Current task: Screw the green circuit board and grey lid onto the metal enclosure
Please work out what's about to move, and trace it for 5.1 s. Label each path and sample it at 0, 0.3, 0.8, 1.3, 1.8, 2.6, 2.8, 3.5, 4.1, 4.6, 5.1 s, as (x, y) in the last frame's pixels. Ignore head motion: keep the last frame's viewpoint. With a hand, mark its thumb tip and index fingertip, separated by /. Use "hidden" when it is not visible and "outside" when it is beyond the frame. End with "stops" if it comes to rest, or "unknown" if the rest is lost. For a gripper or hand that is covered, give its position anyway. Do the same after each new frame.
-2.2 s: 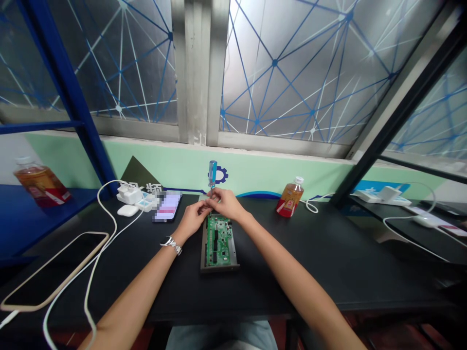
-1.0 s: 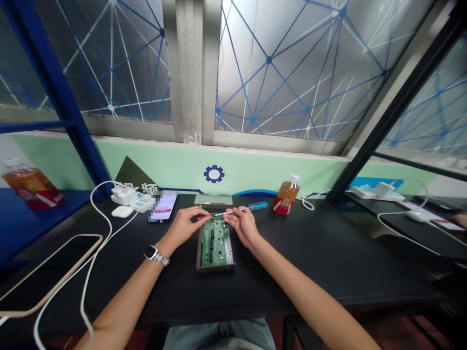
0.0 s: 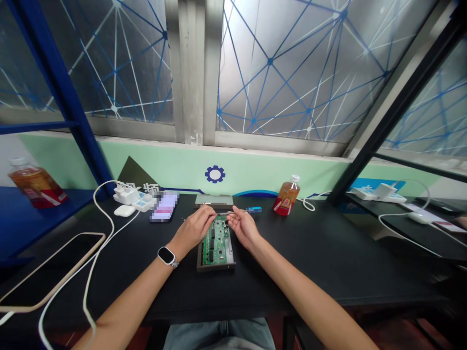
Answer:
blue-handled screwdriver: (247, 211) (243, 212) (260, 208) (256, 209) (255, 207) (265, 198) (259, 192) (227, 182) stops
green circuit board: (216, 242) (216, 242) (216, 242) (216, 242) (216, 242) (220, 251) (220, 244) stops
small screw: (216, 215) (216, 215) hidden hidden hidden (184, 219) stops
left hand: (213, 219)/(218, 218) (211, 219)/(216, 217) (185, 208)/(186, 209) (185, 215)/(185, 218) (192, 234)/(205, 224) (232, 220)/(226, 226) (223, 209)/(222, 214) (224, 211)/(227, 210) (224, 212)/(225, 213) (224, 212)/(224, 213) (224, 210)/(228, 207)
right hand: (233, 207)/(235, 212) (231, 207)/(233, 213) (247, 202)/(249, 206) (240, 203)/(244, 210) (241, 203)/(245, 209) (250, 195)/(253, 202) (245, 195)/(247, 202) (220, 194)/(223, 198) (219, 197)/(223, 201) (219, 186)/(230, 190) (224, 186)/(225, 190)

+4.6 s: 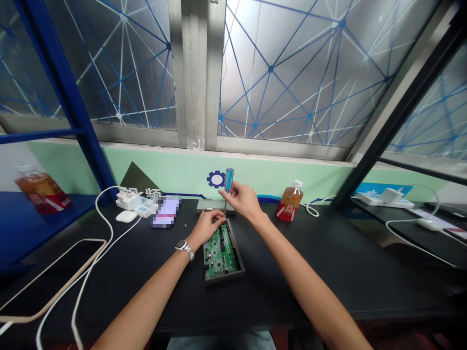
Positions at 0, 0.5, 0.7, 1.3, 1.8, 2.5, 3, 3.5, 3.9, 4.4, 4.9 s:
blue-handled screwdriver: (228, 189) (229, 188) (230, 189) (229, 190) (227, 188) (227, 187) (227, 188) (227, 188) (239, 185) (258, 210) (251, 216)
right hand: (221, 192)/(232, 196) (226, 193)/(227, 196) (226, 193)/(224, 194) (223, 203)/(225, 204) (221, 205)/(223, 198) (225, 205)/(222, 203) (225, 206)/(225, 207) (223, 208)/(223, 205) (231, 201)/(231, 204) (245, 211)/(249, 212) (242, 215)/(242, 215)

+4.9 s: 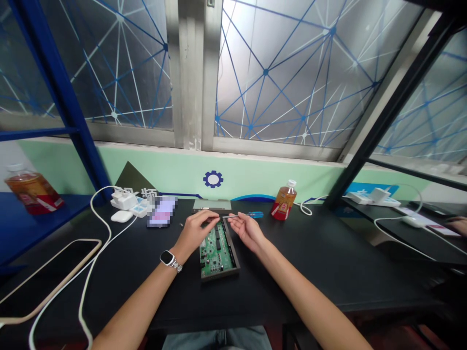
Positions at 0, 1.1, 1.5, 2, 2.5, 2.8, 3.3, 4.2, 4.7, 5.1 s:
blue-handled screwdriver: (247, 215) (255, 212) (251, 212) (235, 188) (206, 183) (205, 186) (208, 186) (209, 188) stops
left hand: (218, 220)/(220, 219) (186, 214)/(187, 216) (182, 220)/(183, 223) (211, 216)/(214, 213) (205, 214)/(206, 211) (206, 215)/(207, 213) (207, 215)/(209, 216) (206, 217)/(207, 217) (205, 221)/(212, 222) (212, 216)/(216, 211)
right hand: (238, 214)/(237, 214) (244, 208)/(244, 214) (238, 209)/(243, 216) (221, 202)/(224, 199) (202, 202)/(202, 201) (202, 203)/(202, 202) (203, 205)/(200, 202) (201, 191)/(212, 195) (205, 194)/(211, 194) (209, 193)/(205, 192)

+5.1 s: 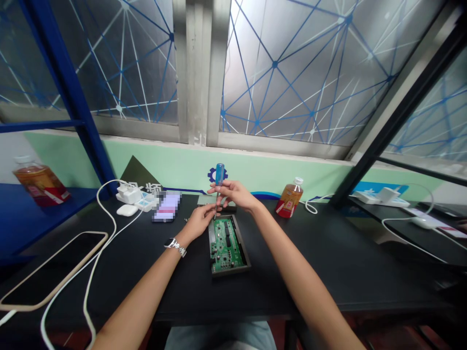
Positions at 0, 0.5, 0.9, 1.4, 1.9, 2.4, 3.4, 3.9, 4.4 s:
left hand: (218, 212)/(222, 207) (218, 211)/(219, 210) (220, 210)/(217, 208) (220, 211)/(221, 211) (221, 211)/(214, 213) (221, 210)/(223, 212) (220, 211)/(222, 212) (218, 212)/(220, 211) (218, 211)/(217, 210)
right hand: (216, 188)/(212, 188) (211, 201)/(218, 199) (215, 200)/(216, 200) (212, 201)/(214, 196) (213, 201)/(216, 200) (215, 201)/(213, 199) (212, 202)/(212, 197) (215, 200)/(212, 201) (215, 199)/(216, 204)

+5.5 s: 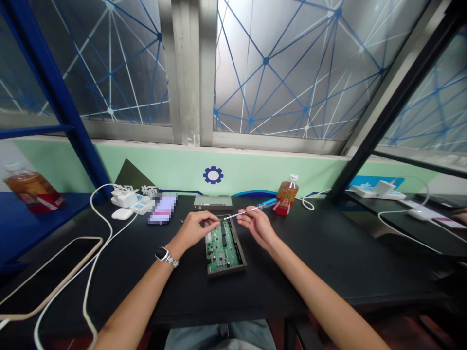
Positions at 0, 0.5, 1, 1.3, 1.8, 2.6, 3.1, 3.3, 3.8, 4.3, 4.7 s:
blue-handled screwdriver: (255, 208) (258, 210) (255, 213) (251, 215) (264, 210) (265, 210) (249, 218) (243, 224) (240, 214) stops
left hand: (219, 223)/(219, 224) (219, 220)/(220, 219) (221, 222)/(224, 222) (219, 223)/(225, 222) (186, 219)/(186, 221) (184, 221)/(188, 222) (209, 217)/(212, 214) (213, 217)/(217, 218) (213, 216)/(215, 215) (210, 210)/(212, 214) (207, 206)/(212, 214)
right hand: (245, 210)/(249, 210) (245, 207)/(246, 213) (245, 209)/(245, 215) (243, 208)/(244, 220) (254, 204)/(253, 213) (250, 206)/(250, 217) (247, 223)/(251, 231) (244, 229)/(248, 235) (227, 232)/(234, 235) (223, 234)/(228, 240) (217, 234)/(223, 239)

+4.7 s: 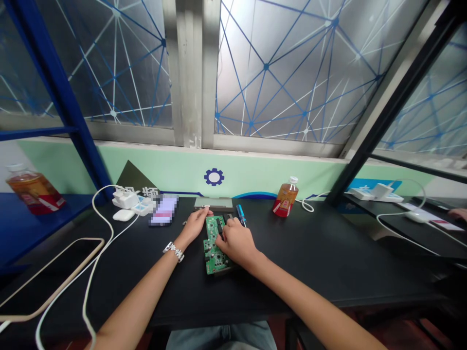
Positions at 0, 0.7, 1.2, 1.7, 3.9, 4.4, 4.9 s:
green circuit board: (218, 244) (216, 227) (220, 223) (230, 222) (212, 220) stops
left hand: (209, 208)/(213, 215) (214, 215)/(218, 211) (210, 213)/(210, 201) (214, 225)/(220, 216) (202, 211)/(206, 202) (210, 213)/(210, 215) (212, 214)/(210, 221)
right hand: (219, 236)/(224, 240) (216, 221)/(220, 230) (218, 219)/(220, 229) (226, 213)/(225, 227) (223, 217)/(235, 229) (217, 227)/(220, 231) (216, 225)/(220, 230)

